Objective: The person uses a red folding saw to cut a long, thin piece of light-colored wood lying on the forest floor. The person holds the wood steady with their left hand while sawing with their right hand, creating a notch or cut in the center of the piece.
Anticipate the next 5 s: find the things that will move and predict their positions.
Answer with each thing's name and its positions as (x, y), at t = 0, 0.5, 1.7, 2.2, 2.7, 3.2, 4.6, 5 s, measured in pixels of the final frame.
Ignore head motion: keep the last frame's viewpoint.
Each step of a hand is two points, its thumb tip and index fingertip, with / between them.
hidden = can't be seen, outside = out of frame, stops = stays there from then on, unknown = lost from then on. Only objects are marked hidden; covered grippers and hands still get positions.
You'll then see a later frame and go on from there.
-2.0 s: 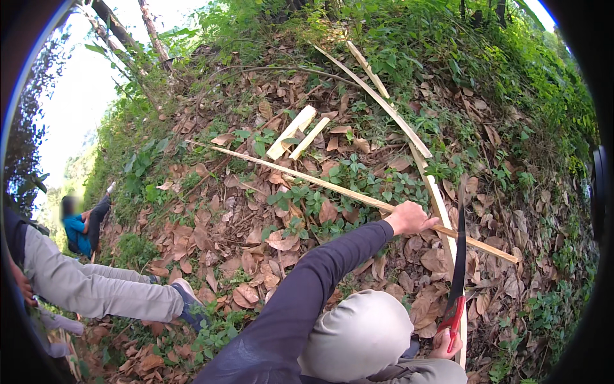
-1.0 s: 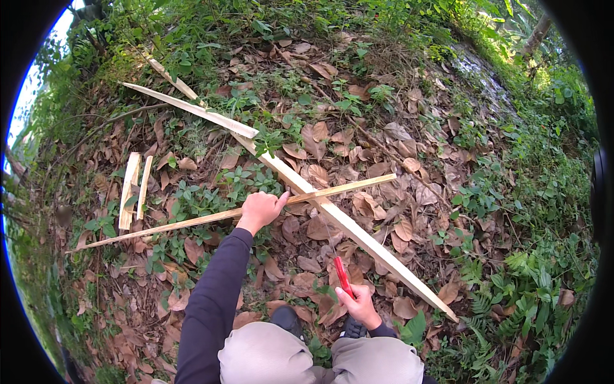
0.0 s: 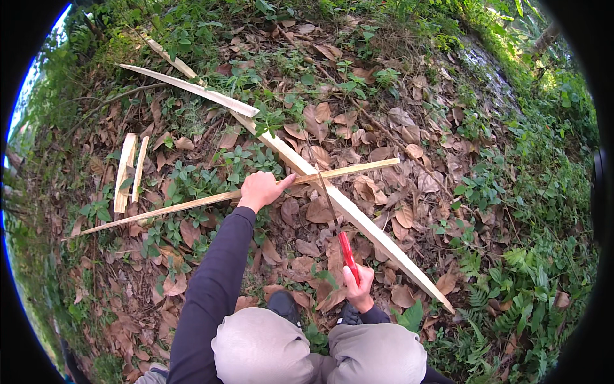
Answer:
red-handled folding saw: (342, 237) (338, 238) (345, 241) (336, 232) (343, 215) (341, 223) (333, 213) (333, 237)
left hand: (294, 178)/(269, 190) (296, 179)/(267, 192) (292, 168)/(272, 183) (290, 168)/(279, 181) (285, 170)/(278, 179) (299, 175)/(281, 186) (282, 190)/(276, 183) (280, 189)/(276, 181)
right hand: (345, 268)/(348, 279) (328, 279)/(343, 282) (346, 271)/(346, 277) (335, 261)/(338, 266) (341, 248)/(344, 258) (340, 254)/(341, 261) (335, 248)/(337, 254) (333, 268)/(335, 273)

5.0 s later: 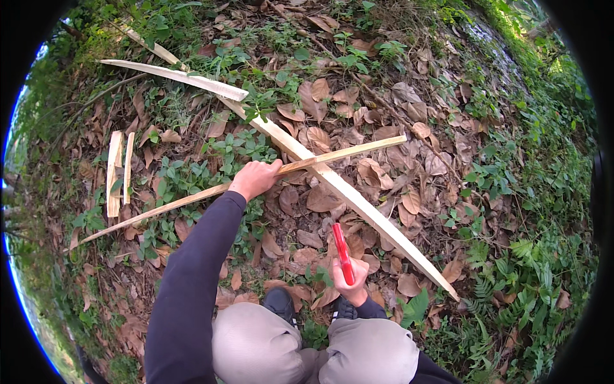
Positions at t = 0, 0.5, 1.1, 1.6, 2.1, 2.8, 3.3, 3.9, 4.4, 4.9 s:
red-handled folding saw: (338, 228) (346, 227) (334, 193) (348, 233) (346, 234) (343, 216) (355, 236) (349, 226) (346, 221) (343, 230)
left hand: (279, 175)/(273, 166) (278, 169)/(277, 166) (275, 172)/(275, 166) (278, 165)/(273, 157) (281, 170)/(276, 162) (279, 167)/(273, 160) (276, 165)/(270, 158) (274, 162)/(269, 154) (277, 168)/(271, 160) (275, 165)/(269, 158)
right hand: (338, 262)/(340, 267) (345, 259)/(347, 264) (336, 231)/(339, 237) (347, 268)/(348, 270) (346, 268)/(348, 273) (344, 255)/(347, 261) (353, 268)/(357, 277) (354, 263)/(355, 263) (345, 255)/(346, 261) (339, 268)/(346, 277)

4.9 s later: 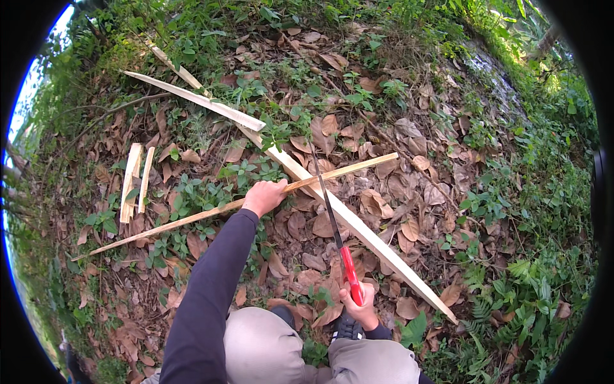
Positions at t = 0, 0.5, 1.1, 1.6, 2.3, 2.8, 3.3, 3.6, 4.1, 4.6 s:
red-handled folding saw: (344, 252) (345, 249) (340, 248) (347, 246) (344, 248) (355, 271) (354, 263) (332, 218) (334, 222) (342, 236)
right hand: (339, 287)/(346, 296) (342, 281)/(350, 291) (332, 290)/(348, 295) (344, 281)/(355, 291) (345, 283)/(355, 292) (352, 304)/(363, 311) (351, 298)/(361, 305) (335, 262)/(345, 271) (335, 260)/(345, 270) (339, 274)/(349, 280)

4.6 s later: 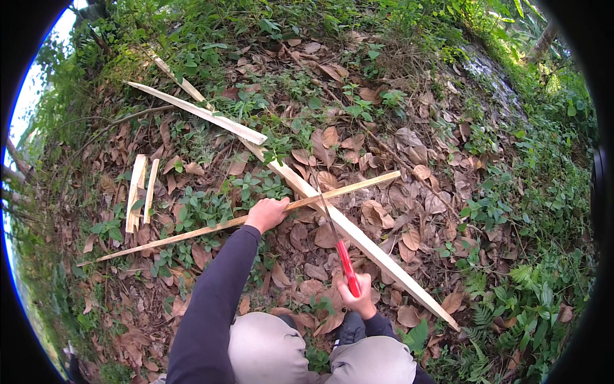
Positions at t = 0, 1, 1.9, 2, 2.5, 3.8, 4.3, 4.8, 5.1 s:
red-handled folding saw: (342, 247) (355, 268) (344, 245) (337, 226) (342, 241) (328, 207) (339, 252) (346, 234) (363, 280)
right hand: (339, 284)/(349, 290) (354, 302)/(364, 309) (343, 283)/(355, 289) (339, 267)/(350, 275) (343, 276)/(354, 283) (330, 247)/(341, 255) (340, 287)/(352, 294) (348, 275)/(361, 283) (358, 313)/(371, 317)

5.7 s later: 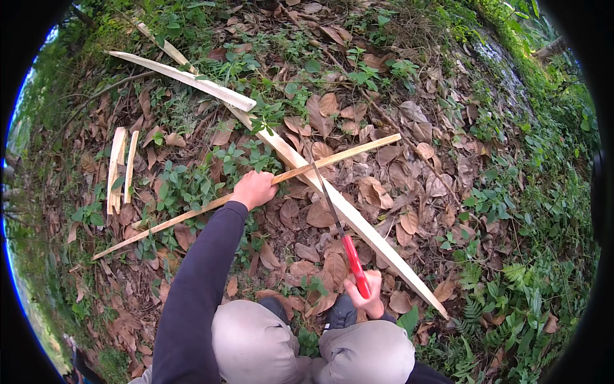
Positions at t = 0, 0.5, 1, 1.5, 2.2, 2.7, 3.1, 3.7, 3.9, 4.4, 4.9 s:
red-handled folding saw: (346, 241) (352, 246) (352, 260) (362, 269) (325, 208) (322, 192) (345, 247) (348, 217) (347, 240) (343, 231) (332, 208)
right hand: (345, 282)/(358, 289) (345, 286)/(359, 292) (348, 291)/(360, 297) (354, 299)/(366, 304) (328, 254)/(337, 262) (326, 239)/(337, 247) (342, 288)/(355, 295) (352, 268)/(365, 274) (350, 281)/(363, 285) (350, 272)/(361, 276) (339, 254)/(352, 261)

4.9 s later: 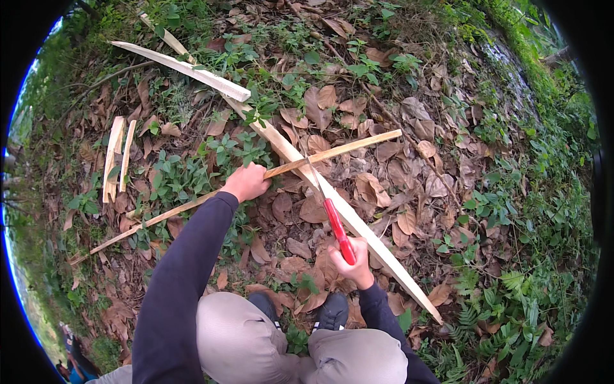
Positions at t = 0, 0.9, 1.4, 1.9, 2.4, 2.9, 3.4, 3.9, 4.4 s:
red-handled folding saw: (328, 204) (323, 195) (316, 182) (312, 178) (312, 177) (313, 191) (322, 215) (339, 232) (331, 224)
long thin wood strip: (209, 196) (213, 197) (208, 194) (205, 194) (199, 194) (191, 196) (201, 189) (204, 206) (212, 201)
left hand: (269, 179)/(260, 178) (270, 180)/(263, 178) (267, 175)/(260, 175) (269, 180)/(263, 178) (264, 174)/(258, 172) (262, 170)/(256, 167) (259, 168)/(250, 167) (266, 186)/(262, 183) (267, 185)/(263, 183)
right hand: (333, 252)/(345, 260) (328, 250)/(338, 256) (324, 235)/(336, 242) (321, 231)/(331, 239) (319, 229)/(329, 236) (322, 241)/(328, 245) (325, 268)/(339, 277) (342, 277)/(355, 284) (332, 268)/(344, 273)

